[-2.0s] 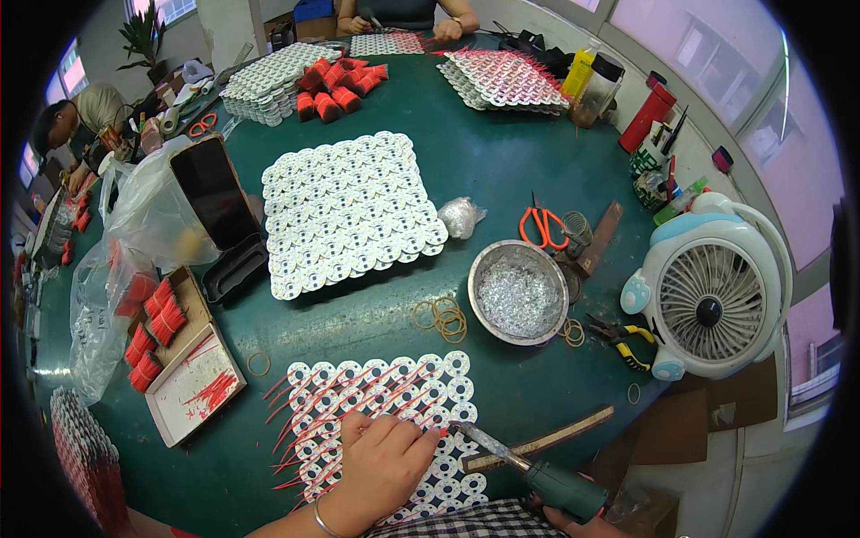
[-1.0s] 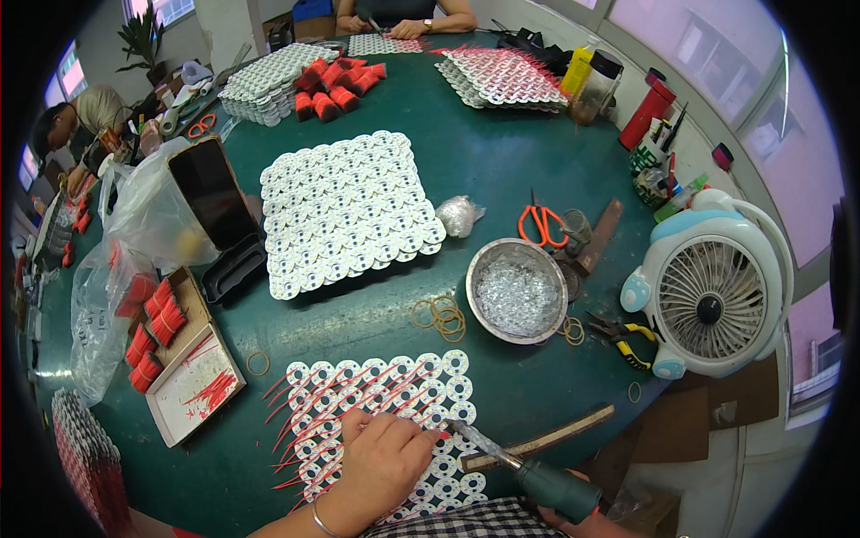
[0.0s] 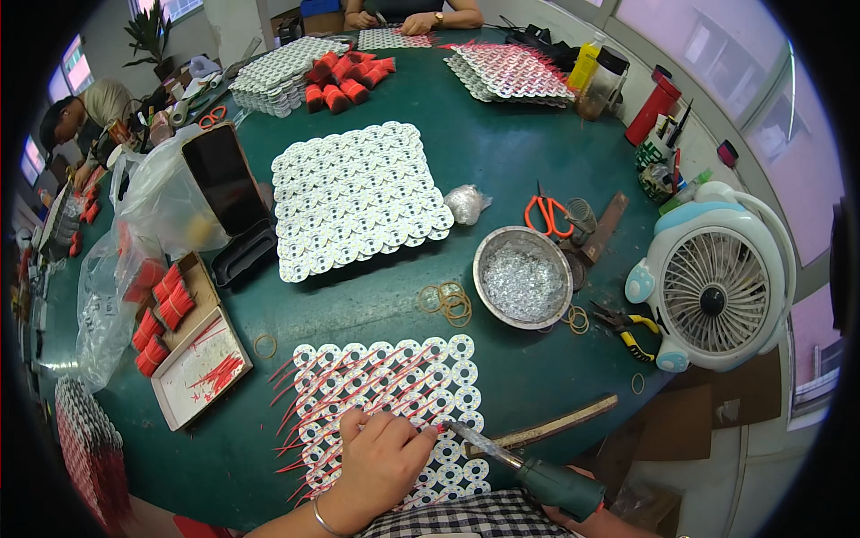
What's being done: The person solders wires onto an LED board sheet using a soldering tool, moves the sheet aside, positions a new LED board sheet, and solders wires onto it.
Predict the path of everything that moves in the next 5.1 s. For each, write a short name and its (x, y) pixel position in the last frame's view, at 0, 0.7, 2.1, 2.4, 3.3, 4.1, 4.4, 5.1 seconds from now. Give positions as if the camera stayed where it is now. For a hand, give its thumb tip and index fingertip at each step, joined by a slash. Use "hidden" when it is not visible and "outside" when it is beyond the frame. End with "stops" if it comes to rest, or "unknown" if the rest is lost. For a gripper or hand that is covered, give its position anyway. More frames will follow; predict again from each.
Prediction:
green soldering gun: (548, 483) (580, 470) (558, 479) (577, 480) (540, 510) (555, 514) (541, 513) (539, 513)
bunch of short red wires: (438, 429) (416, 439) (448, 435) (447, 441) (439, 448) (439, 454) (446, 458) (442, 461)
left hand: (423, 443)/(431, 436) (396, 452)/(406, 443) (432, 452)/(441, 445) (429, 453)/(437, 445) (423, 463)/(433, 457) (426, 460)/(431, 455) (435, 468)/(441, 464) (424, 469)/(438, 460)
right hand: (538, 500)/(533, 474) (560, 499)/(561, 474) (561, 498)/(560, 475) (557, 508)/(554, 481) (511, 525)/(515, 500) (514, 522)/(516, 501) (518, 528)/(521, 508) (517, 528)/(521, 511)

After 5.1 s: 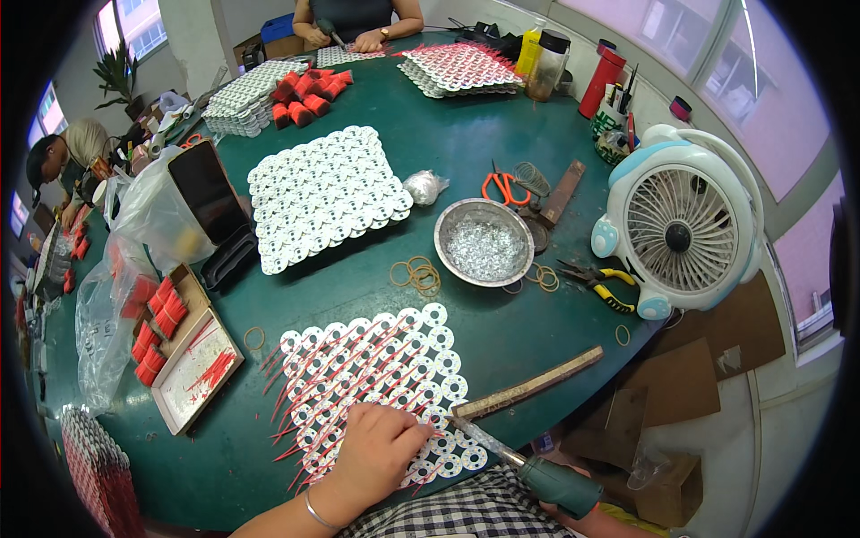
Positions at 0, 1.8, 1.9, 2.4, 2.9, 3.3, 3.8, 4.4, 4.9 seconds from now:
green soldering gun: (547, 482) (553, 486) (552, 486) (548, 484) (564, 490) (552, 490) (577, 485) (567, 497) (579, 491)
bunch of short red wires: (434, 433) (435, 443) (436, 443) (434, 442) (443, 446) (443, 446) (439, 451) (443, 467) (440, 468)
left hand: (418, 443)/(429, 432) (419, 461)/(430, 453) (420, 460)/(431, 453) (422, 461)/(431, 453) (437, 462)/(443, 456) (434, 461)/(439, 456) (435, 463)/(440, 458) (439, 483)/(442, 477) (435, 485)/(440, 480)
right hand: (527, 500)/(528, 481) (536, 499)/(536, 481) (535, 496)/(534, 477) (537, 493)/(529, 486) (563, 493)/(558, 491) (548, 505)/(545, 490) (561, 512)/(552, 490) (553, 522)/(546, 499) (570, 518)/(557, 480)

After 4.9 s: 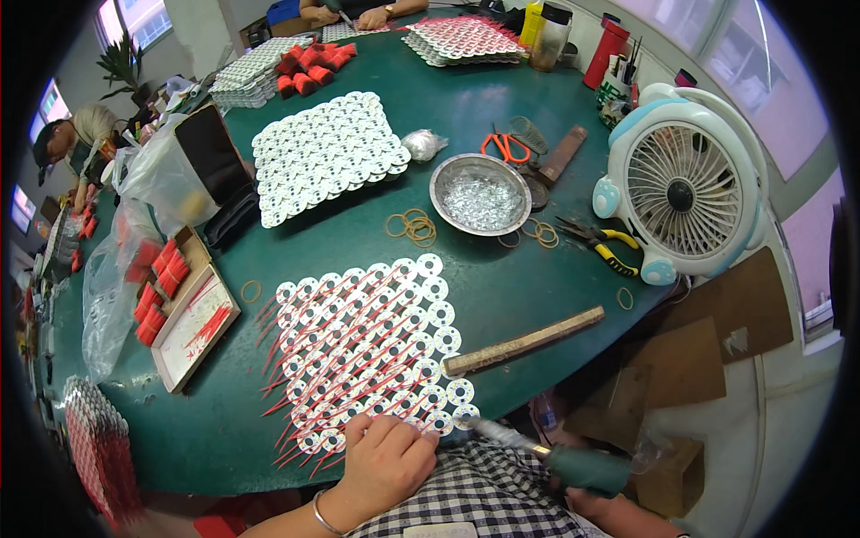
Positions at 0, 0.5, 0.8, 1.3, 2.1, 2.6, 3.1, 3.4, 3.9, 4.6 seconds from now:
green soldering gun: (578, 465) (596, 436) (595, 435) (594, 429) (587, 469) (576, 468) (594, 462) (626, 408) (593, 394) (605, 392)
bunch of short red wires: (433, 430) (416, 383) hidden hidden hidden hidden hidden hidden hidden hidden
bunch of short red wires: (211, 327) (211, 327) (211, 327) (211, 327) (211, 327) (211, 327) (211, 327) (211, 327) (217, 317) (225, 307)
left hand: (427, 448)/(431, 443) (408, 396)/(404, 391) (413, 375)/(402, 374) (403, 373)/(391, 369) (454, 444)/(456, 439) (457, 438)/(455, 435) (456, 436)/(453, 435) (450, 437)/(446, 425) (245, 327)/(226, 305) (233, 317)/(232, 312)
right hand: (567, 495)/(555, 452) (581, 468)/(562, 437) (582, 465)/(573, 428) (581, 461)/(575, 424) (579, 488)/(565, 465) (564, 491)/(559, 471) (573, 483)/(563, 457) (612, 441)/(596, 407) (587, 426)/(585, 386) (593, 421)/(577, 403)

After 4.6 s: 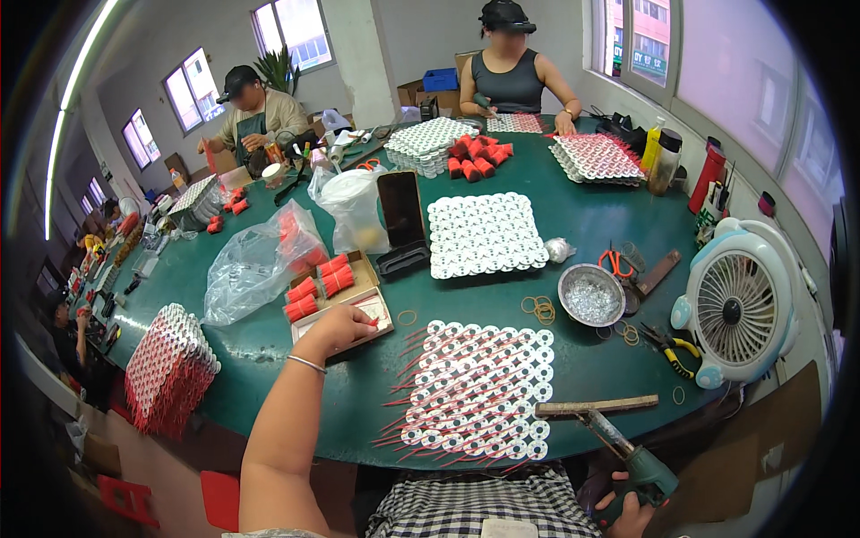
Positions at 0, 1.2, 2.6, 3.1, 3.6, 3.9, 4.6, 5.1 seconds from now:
green soldering gun: (642, 467) (633, 383) (624, 391) (611, 397) (625, 387) (620, 389) (623, 405) (616, 416)
bunch of short red wires: (372, 321) (523, 393) (539, 342) (538, 342) (539, 342) (543, 345) (541, 347) (540, 359)
left hand: (373, 331)/(372, 328) (509, 400)/(516, 402) (525, 361)/(530, 356) (525, 361)/(529, 357) (527, 361)/(530, 356) (529, 365)/(533, 358) (529, 364)/(532, 359) (522, 381)/(531, 370)
right hand: (626, 489)/(618, 473) (624, 415)/(615, 376) (623, 414)/(621, 394) (609, 417)/(610, 398) (618, 401)/(619, 393) (613, 405)/(617, 396) (609, 426)/(616, 407) (604, 439)/(612, 416)

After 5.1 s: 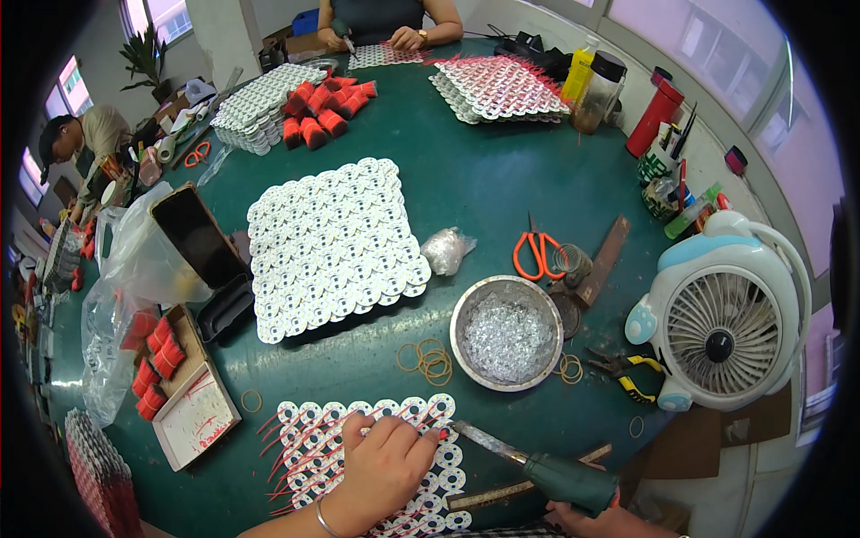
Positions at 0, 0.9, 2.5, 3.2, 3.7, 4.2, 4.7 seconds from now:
green soldering gun: (558, 476) (577, 459) (579, 483) (556, 489) (570, 494) (567, 492) (552, 505)
bunch of short red wires: (441, 433) (433, 438) (440, 440) (447, 442) (447, 442) (432, 465) (445, 456)
left hand: (425, 449)/(432, 440) (415, 446)/(427, 437) (424, 445)/(432, 439) (434, 454)/(440, 447) (437, 454)/(439, 447) (418, 471)/(422, 467) (430, 470)/(437, 461)
right hand: (544, 505)/(552, 477) (562, 487)/(563, 461) (559, 508)/(563, 488) (540, 513)/(547, 495) (551, 515)/(553, 499) (545, 513)/(548, 502) (539, 523)/(545, 507)

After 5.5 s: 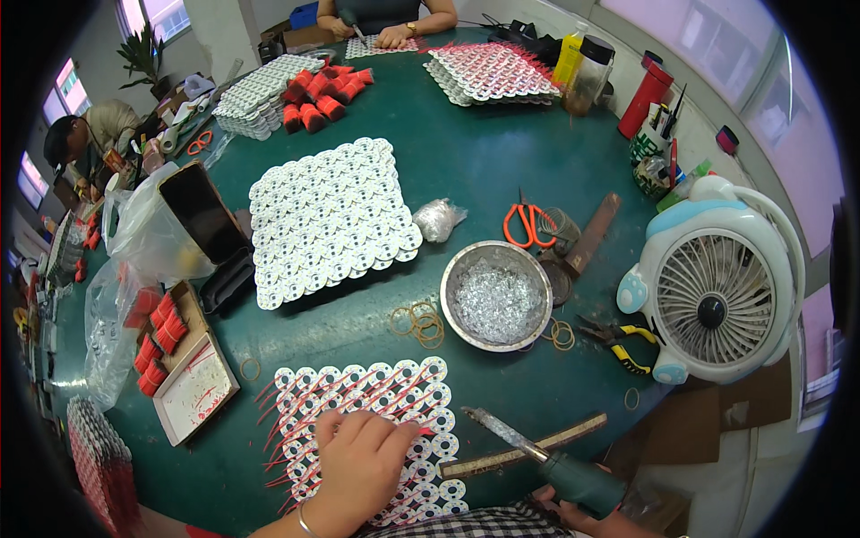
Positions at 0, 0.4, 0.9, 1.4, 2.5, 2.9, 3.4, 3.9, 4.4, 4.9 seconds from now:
green soldering gun: (571, 477) (559, 483) (553, 483) (561, 485) (559, 474) (565, 475) (567, 473) (556, 474) stops
bunch of short red wires: (425, 430) (444, 435) stops
left hand: (404, 440)/(411, 429) (431, 448)/(436, 441) (434, 444)/(436, 439) (434, 442)/(434, 439) (429, 444)/(434, 435) stops

